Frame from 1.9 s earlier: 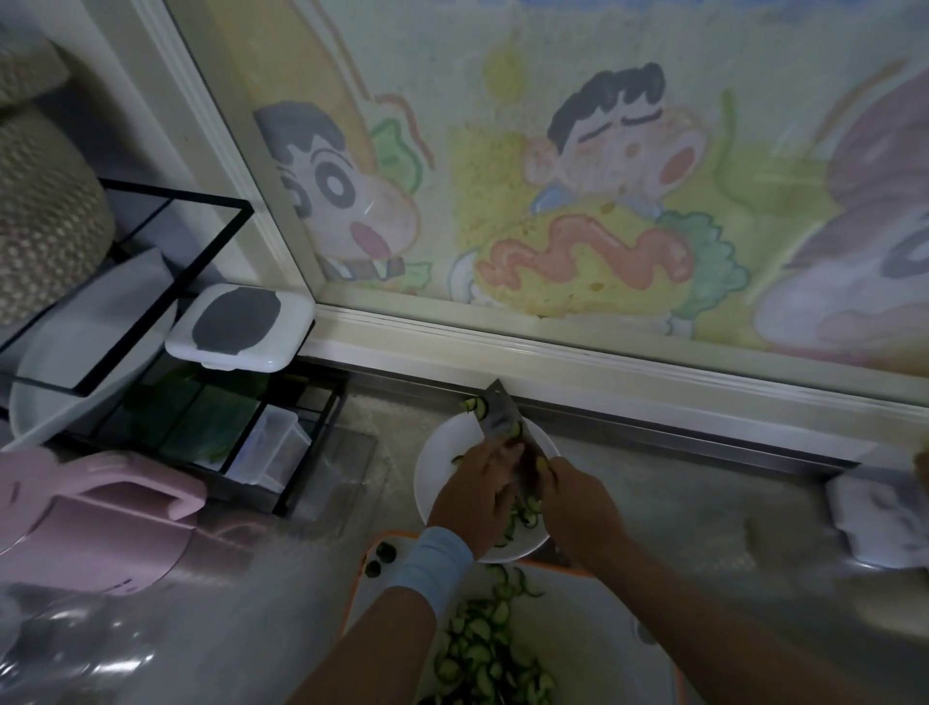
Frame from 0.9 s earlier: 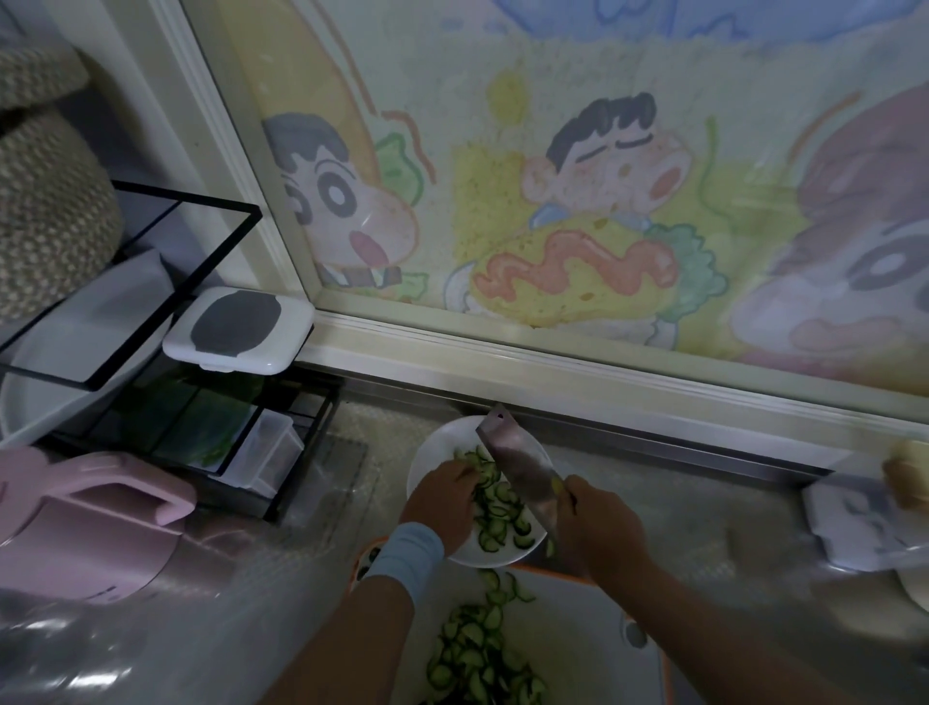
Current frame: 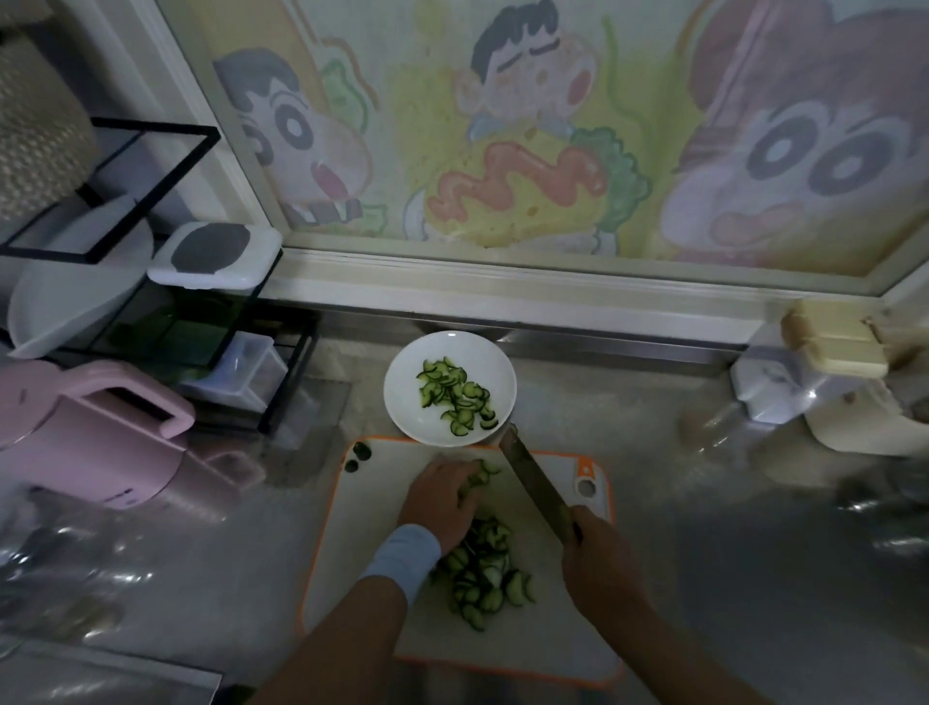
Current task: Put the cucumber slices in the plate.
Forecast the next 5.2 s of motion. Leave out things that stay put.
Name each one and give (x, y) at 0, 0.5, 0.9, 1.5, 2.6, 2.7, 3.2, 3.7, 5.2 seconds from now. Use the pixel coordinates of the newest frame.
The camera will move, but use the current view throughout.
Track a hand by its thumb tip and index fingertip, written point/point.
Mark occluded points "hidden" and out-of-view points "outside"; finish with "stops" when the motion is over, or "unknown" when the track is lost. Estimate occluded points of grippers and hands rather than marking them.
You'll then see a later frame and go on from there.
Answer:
cleaver with black handle: (537, 486) (527, 499) (569, 540) (500, 524) (475, 340) (474, 341) (474, 345) (461, 330) (472, 355)
bunch of cucumber slices: (491, 567) (491, 567) (473, 531) (480, 535) (469, 400) (467, 399) (457, 396) stops
left hand: (475, 486)/(474, 462) (462, 521)/(454, 506) (514, 585)/(506, 556) (513, 562)/(493, 499) (454, 384)/(454, 373) (443, 374)/(447, 368) (438, 361)/(437, 335) (461, 388)/(481, 346) (427, 388)/(434, 346)
right hand: (567, 530)/(561, 534) (565, 535)/(558, 540) (584, 590)/(587, 604) (507, 581)/(495, 590) (498, 362)/(504, 379) (502, 361)/(507, 375) (511, 364)/(516, 376) (493, 362)/(489, 375) (503, 372)/(512, 387)

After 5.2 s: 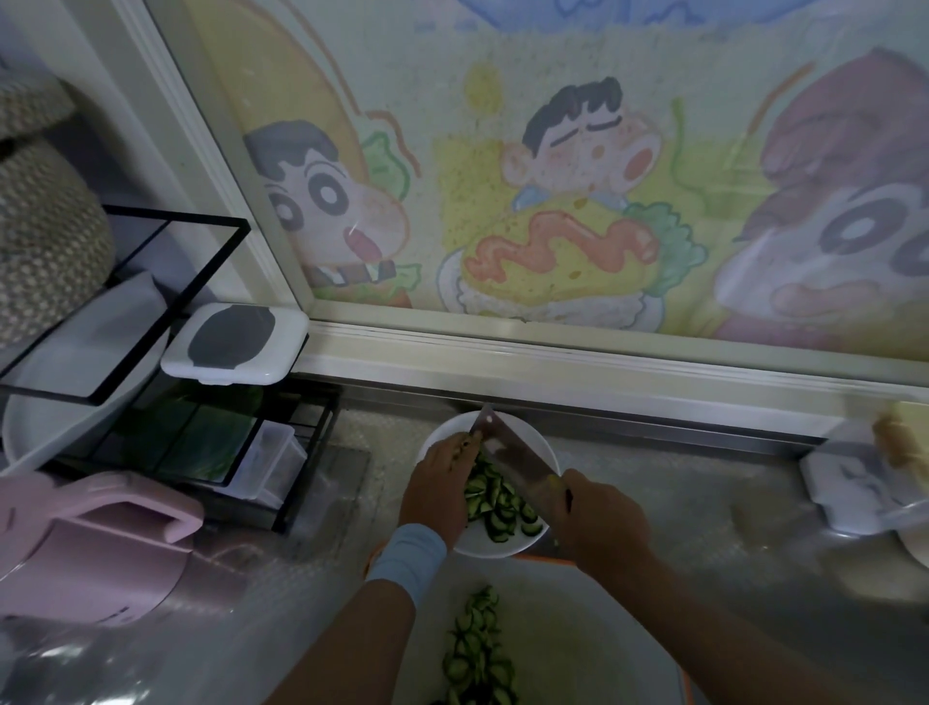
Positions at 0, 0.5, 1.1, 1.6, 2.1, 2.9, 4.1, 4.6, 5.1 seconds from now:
cleaver with black handle: (520, 459) (518, 446) (517, 465) (508, 458) (504, 471) (586, 704) (553, 558) (522, 456) (527, 468)
bunch of cucumber slices: (478, 637) (478, 637) (478, 637) (478, 637) (478, 637) outside (531, 543) (502, 494) (489, 499)
left hand: (464, 488)/(472, 439) (466, 487)/(477, 459) (488, 529)/(473, 505) (453, 490)/(465, 475) (440, 487)/(448, 466) outside/(513, 673) (562, 561)/(525, 493) (488, 483)/(483, 462) (453, 507)/(463, 494)
right hand: (557, 483)/(567, 500) (560, 476)/(569, 489) (556, 498)/(562, 515) (548, 489)/(554, 505) (544, 503)/(551, 523) outside (575, 594)/(574, 627) (549, 483)/(560, 495) (566, 497)/(575, 519)

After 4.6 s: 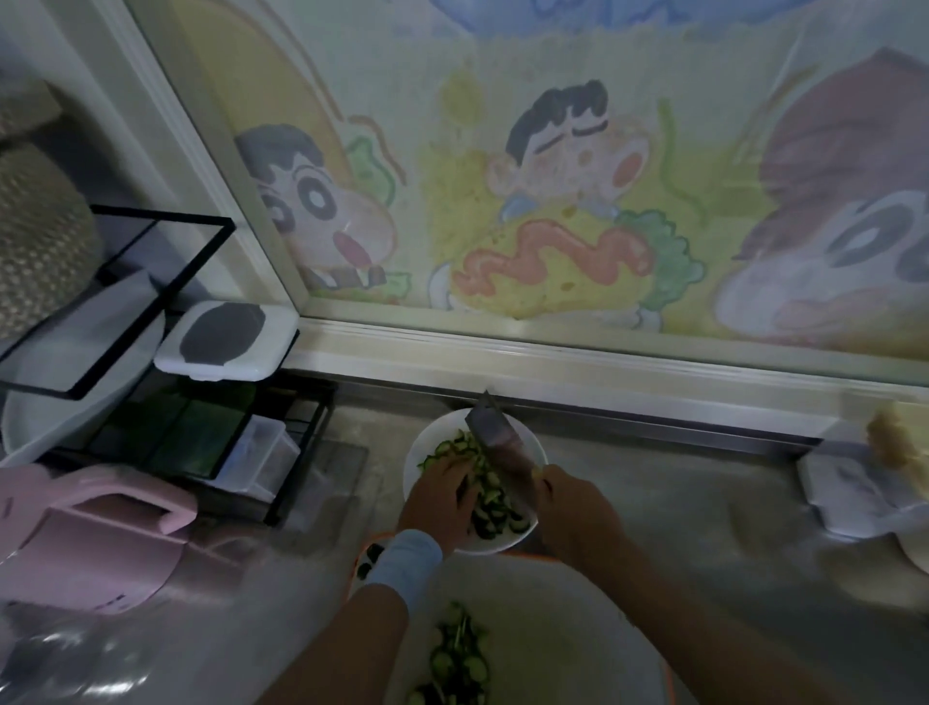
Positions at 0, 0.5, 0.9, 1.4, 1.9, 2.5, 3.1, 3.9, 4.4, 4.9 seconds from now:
cleaver with black handle: (507, 454) (511, 465) (520, 609) (510, 671) (484, 679) (513, 503) (517, 435) (508, 422) (499, 426) (485, 495)
bunch of cucumber slices: (454, 661) (454, 661) (469, 669) (461, 652) (470, 665) (502, 492) (498, 485) (481, 496) stops
left hand: (474, 479)/(471, 459) (437, 503)/(449, 490) (474, 644)/(470, 599) outside/(433, 614) (499, 688)/(457, 612) (519, 492)/(499, 442) (479, 448)/(482, 423) (484, 466)/(481, 466) (469, 467)/(483, 464) (424, 508)/(442, 521)
right hand: (533, 481)/(544, 493) (549, 494)/(557, 517) (569, 639)/(577, 680) outside outside (530, 532)/(527, 569) (544, 460)/(548, 487) (537, 451)/(538, 476) (523, 455)/(530, 478) (521, 529)/(527, 544)

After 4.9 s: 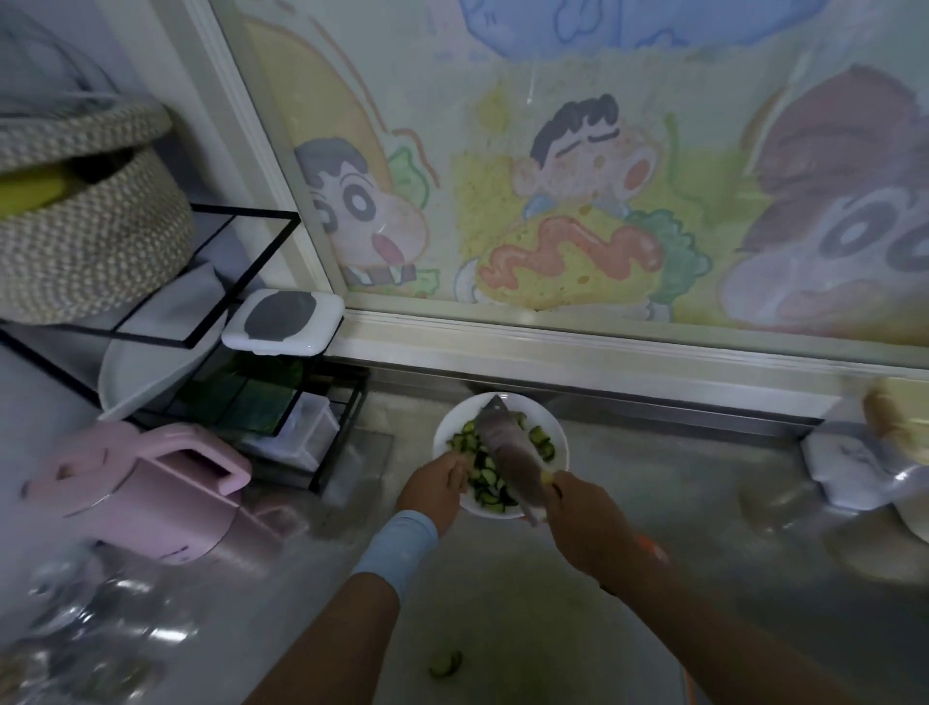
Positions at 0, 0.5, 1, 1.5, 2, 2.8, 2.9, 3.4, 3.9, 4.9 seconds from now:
cleaver with black handle: (512, 455) (508, 618) (454, 635) (506, 470) (528, 415) (529, 420) (524, 424) (525, 550) (518, 593) (570, 607)
few cucumber slices: (446, 666) (452, 675) (457, 687) (503, 487) (496, 426) hidden hidden hidden hidden hidden
dark cucumber end pieces: (406, 520) (406, 520) (406, 520) (406, 520) (406, 520) (406, 520) (406, 520) (406, 520) (406, 520) (446, 603)
left hand: (457, 469)/(473, 480) (440, 653)/(431, 603) (475, 692)/(442, 628) (497, 488)/(501, 474) (497, 426)/(500, 425) (484, 446)/(483, 424) (471, 439)/(475, 429) (488, 515)/(489, 513) (483, 590)/(494, 579) (438, 615)/(451, 615)
right hand: (544, 483)/(550, 499) (533, 668)/(533, 678) (474, 692)/outside (526, 495)/(533, 528) (559, 445)/(559, 461) (564, 446)/(564, 459) (561, 450)/(558, 462) (574, 579)/(556, 552) (589, 635)/(556, 598) (614, 698)/(601, 654)

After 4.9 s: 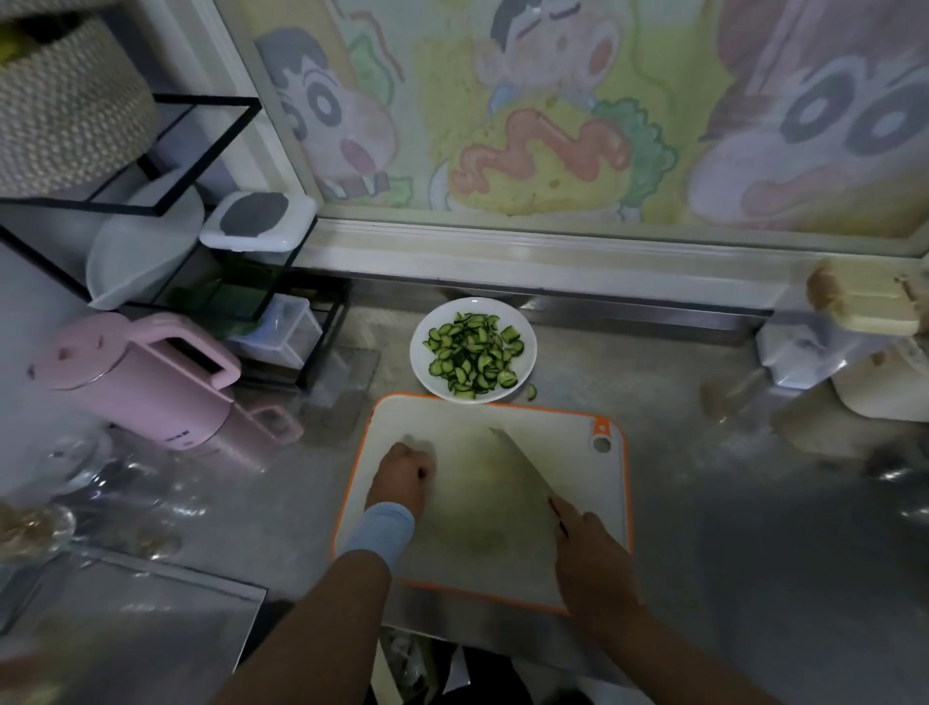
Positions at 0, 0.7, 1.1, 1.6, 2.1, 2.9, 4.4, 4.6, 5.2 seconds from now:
cleaver with black handle: (527, 465) (488, 488) (529, 475) (447, 456) (449, 480) (328, 588) (305, 680) (313, 664) (453, 479)
dark cucumber end pieces: (421, 471) (401, 485) (384, 480) (350, 495) (339, 507) (277, 676) hidden hidden hidden
left hand: (413, 479)/(424, 479) (409, 464)/(414, 470) (391, 462)/(389, 465) (347, 473)/(350, 474) (331, 497)/(335, 496) (274, 666)/(286, 665) outside/(287, 692) outside/(295, 699) (399, 464)/(407, 456)
right hand: (559, 529)/(552, 502) (494, 528)/(499, 547) (530, 515)/(529, 530) (456, 497)/(462, 516) (455, 525)/(460, 537) (356, 638)/(353, 678) outside (350, 693)/outside (498, 505)/(495, 487)

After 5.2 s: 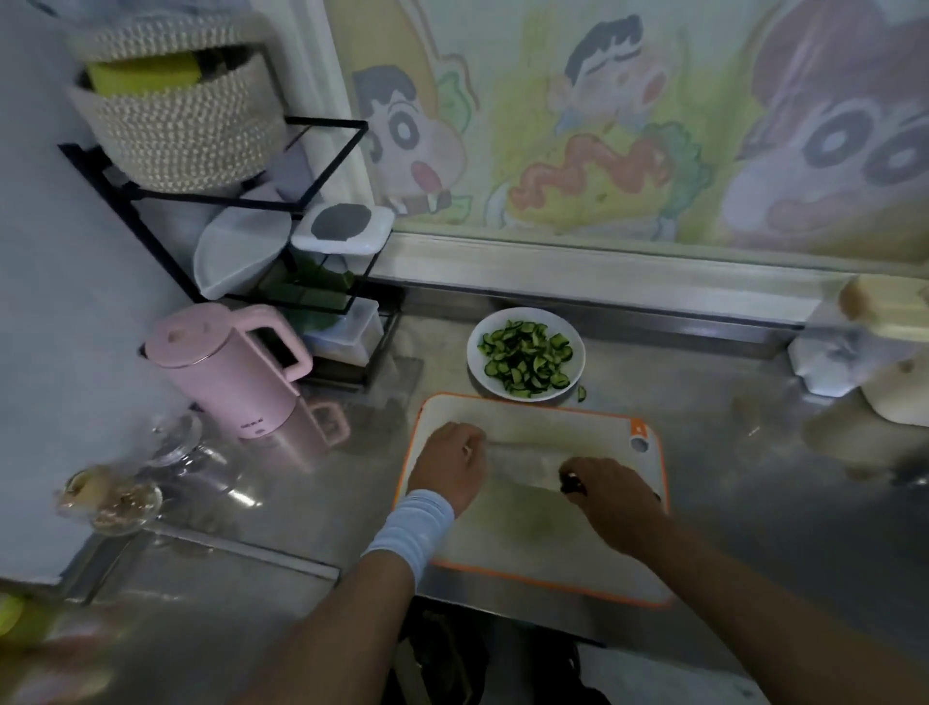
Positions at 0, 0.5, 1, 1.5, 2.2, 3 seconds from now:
cleaver with black handle: (523, 465) (543, 460) stops
single cucumber slice: (581, 392) (581, 392) (578, 385) (619, 409) (497, 445) hidden
left hand: (479, 446)/(484, 440) (567, 390)/(567, 377) (554, 386)/(560, 365) (587, 412)/(591, 408) (507, 459)/(501, 456) (357, 620)/(367, 601)
right hand: (567, 488)/(563, 474) (586, 437)/(579, 433) (580, 387)/(578, 387) (627, 412)/(618, 414) (503, 454)/(501, 448) (409, 638)/(401, 630)

